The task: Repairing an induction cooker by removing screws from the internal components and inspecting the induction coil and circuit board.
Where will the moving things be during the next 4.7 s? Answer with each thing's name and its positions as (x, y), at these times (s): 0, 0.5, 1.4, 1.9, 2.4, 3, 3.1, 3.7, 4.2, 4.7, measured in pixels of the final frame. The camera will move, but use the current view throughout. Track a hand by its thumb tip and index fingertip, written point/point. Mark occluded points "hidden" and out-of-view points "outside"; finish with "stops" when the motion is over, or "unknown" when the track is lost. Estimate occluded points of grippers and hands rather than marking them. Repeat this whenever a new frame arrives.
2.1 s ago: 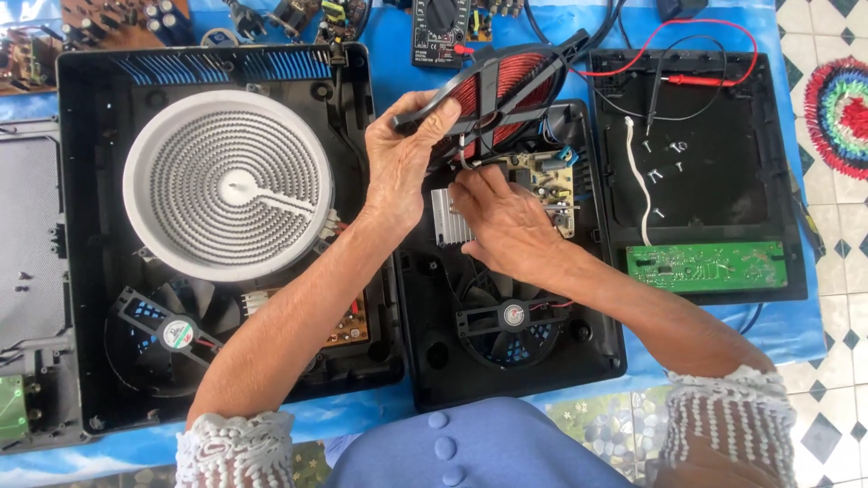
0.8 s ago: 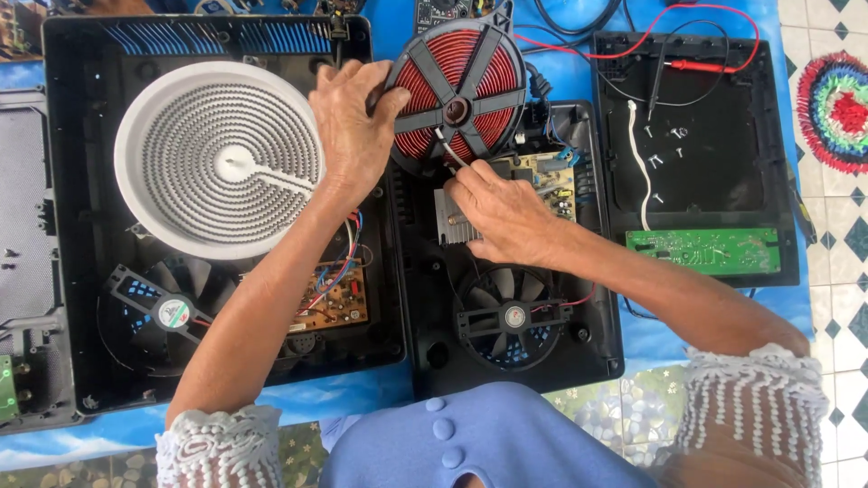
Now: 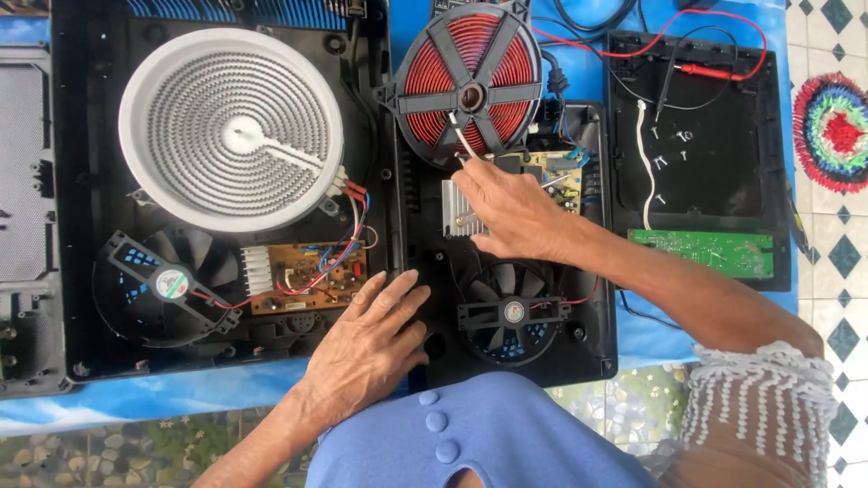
slim metal screwdriver: (532, 190) (529, 188) (511, 162) (507, 159) (505, 159) (517, 152) (517, 148) (518, 146) (522, 138) (526, 142)
left hand: (424, 355)/(415, 333) (430, 373)/(417, 328) (435, 343)/(438, 340) (443, 318)/(444, 305) stops
right hand: (474, 243)/(462, 184) (475, 240)/(464, 184) (482, 203)/(465, 142) (483, 188)/(472, 144) (483, 187)/(473, 150) (485, 185)/(473, 137) (478, 189)/(469, 130) (479, 190)/(469, 129) (479, 193)/(464, 128) (476, 190)/(470, 123)

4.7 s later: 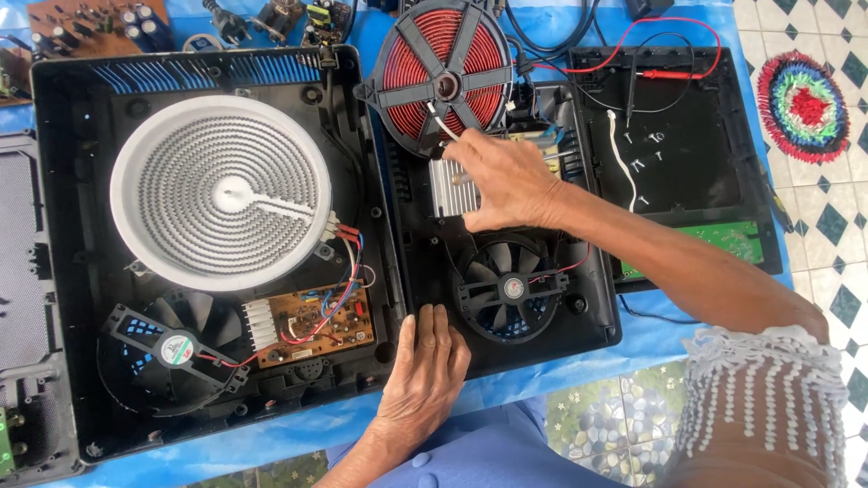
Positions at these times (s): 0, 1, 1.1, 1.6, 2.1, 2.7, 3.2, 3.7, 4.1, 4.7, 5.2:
copper induction coil in black frame: (445, 80) (445, 80) (445, 80) (445, 80) (445, 80) (449, 85) (542, 113) (525, 108) (515, 101) (513, 102) (511, 107)
slim metal screwdriver: (507, 168) (497, 187) (498, 190) (503, 192) (500, 190) (509, 191) hidden hidden hidden (551, 164) (619, 189)
left hand: (450, 349)/(449, 333) (449, 349)/(449, 334) (451, 346)/(449, 335) (473, 402)/(452, 337) (406, 215)/(391, 237) (414, 33)/(418, 10) (528, 107)/(537, 95) (502, 109)/(510, 100) (483, 100)/(492, 89) (482, 106)/(486, 87) (486, 105)/(487, 95)
right hand: (466, 218)/(452, 156) (471, 224)/(459, 179) (472, 223)/(457, 178) (475, 230)/(459, 187) (473, 231)/(459, 187) (474, 233)/(449, 172) (479, 211)/(472, 196) (477, 221)/(483, 202) (470, 229)/(473, 185) (494, 187)/(483, 189) (553, 225)/(550, 165)

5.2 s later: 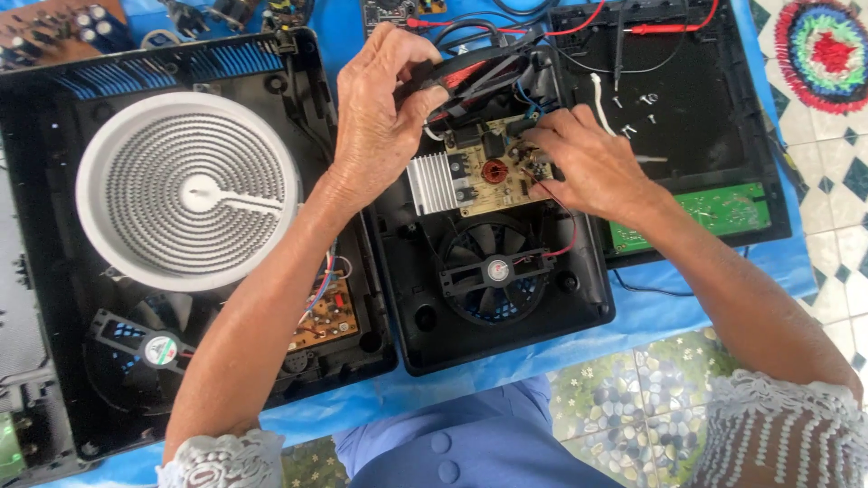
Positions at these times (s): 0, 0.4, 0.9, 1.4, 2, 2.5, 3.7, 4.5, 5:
copper induction coil in black frame: (475, 79) (469, 71) (469, 69) (463, 81) (460, 75) (434, 51) (449, 84) (427, 72) (469, 104)
slim metal screwdriver: (604, 159) (608, 156) hidden hidden hidden hidden (589, 103) (516, 150) (504, 152)
left hand: (438, 78)/(435, 67) (436, 87)/(420, 61) (427, 84)/(413, 68) (445, 87)/(420, 56) (436, 83)/(415, 53) (388, 48)/(372, 24) (386, 111)/(392, 73) (355, 115)/(354, 101) (425, 129)/(425, 97)
right hand: (537, 201)/(529, 138) (540, 194)/(521, 149) (543, 145)/(535, 137) (551, 109)/(545, 81) (543, 99)/(548, 95) (546, 135)/(548, 125) (534, 118)/(522, 114) (454, 209)/(439, 147) (452, 213)/(421, 136)

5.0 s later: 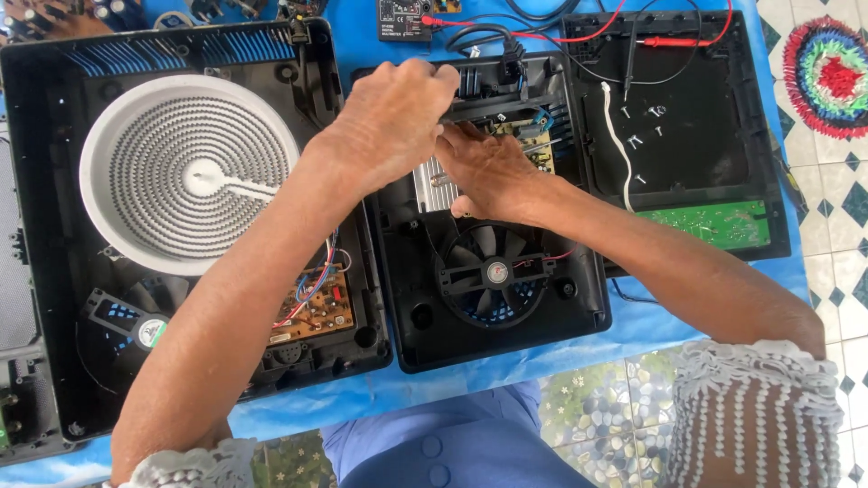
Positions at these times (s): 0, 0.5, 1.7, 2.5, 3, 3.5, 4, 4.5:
slim metal screwdriver: (513, 159) (525, 142) (540, 173) (735, 167) (726, 136) (710, 140) (666, 142) (480, 185)
left hand: (436, 131)/(438, 98) (431, 130)/(433, 102) (429, 115)/(427, 84) (452, 112)/(419, 113) (453, 120)/(422, 117) (451, 127)/(422, 119) (438, 137)/(417, 125) (415, 126)/(414, 127)
right hand: (457, 216)/(431, 137) (459, 212)/(427, 135) (488, 182)/(479, 162) (678, 148)/(675, 146) (682, 114)/(680, 111) (656, 127)/(666, 121) (622, 142)/(615, 140) (438, 200)/(439, 198)

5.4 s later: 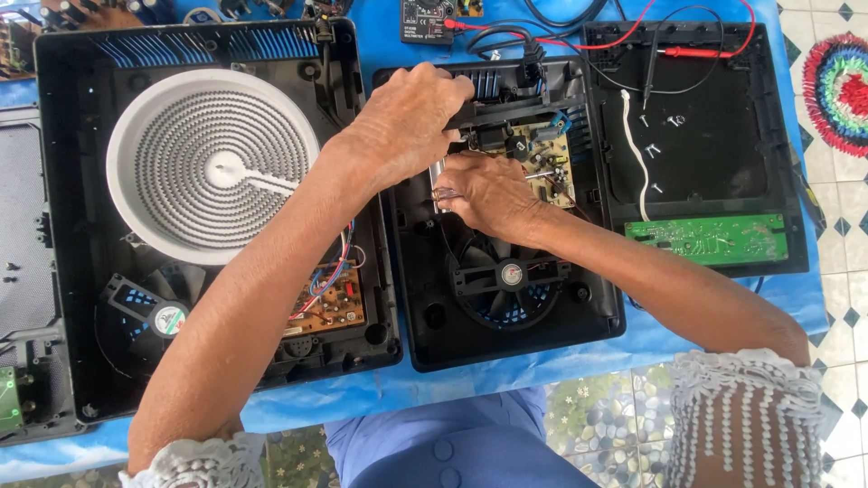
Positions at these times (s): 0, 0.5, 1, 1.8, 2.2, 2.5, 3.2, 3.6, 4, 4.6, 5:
slim metal screwdriver: (495, 183) (488, 180) (492, 181) (488, 178) (489, 179) (489, 179) (484, 177) (483, 186) (481, 182) (481, 184) (474, 191)
left hand: (450, 135)/(453, 110) (447, 133)/(445, 114) stops
right hand: (440, 202)/(445, 199) (441, 203)/(461, 203) (443, 203)/(446, 201) (436, 203)/(448, 203) (439, 201)/(450, 203) (436, 201)/(449, 202) (451, 204)/(442, 195) (469, 189)/(458, 213) (434, 206)/(442, 190) (464, 186)/(459, 206) (459, 188)/(454, 217)

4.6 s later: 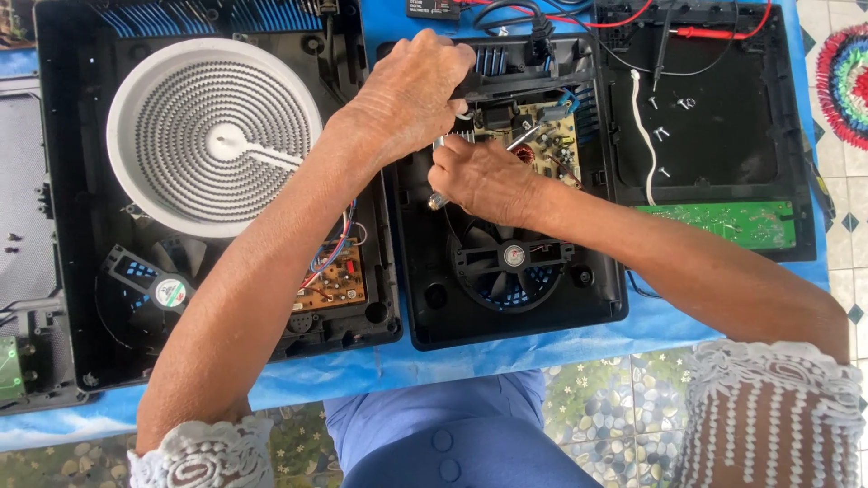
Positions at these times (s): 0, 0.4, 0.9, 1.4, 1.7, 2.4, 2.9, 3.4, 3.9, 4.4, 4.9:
slim metal screwdriver: (488, 163) (481, 169) (492, 172) (493, 177) (493, 177) (493, 172) (494, 177) (495, 194) (500, 191) (497, 187) (488, 164)
left hand: (458, 106)/(445, 90) (458, 107)/(447, 88) (457, 97)/(454, 75) (457, 98)/(458, 79) (460, 96)/(452, 77) stops
right hand: (471, 165)/(465, 185) (466, 167)/(461, 196) (480, 178)/(463, 188) (470, 185)/(462, 189) (471, 185)/(466, 187) (462, 186)/(465, 194) (461, 187)/(458, 187) (474, 179)/(452, 195) (478, 186)/(461, 197) (455, 180)/(456, 192) (450, 187)/(452, 182)

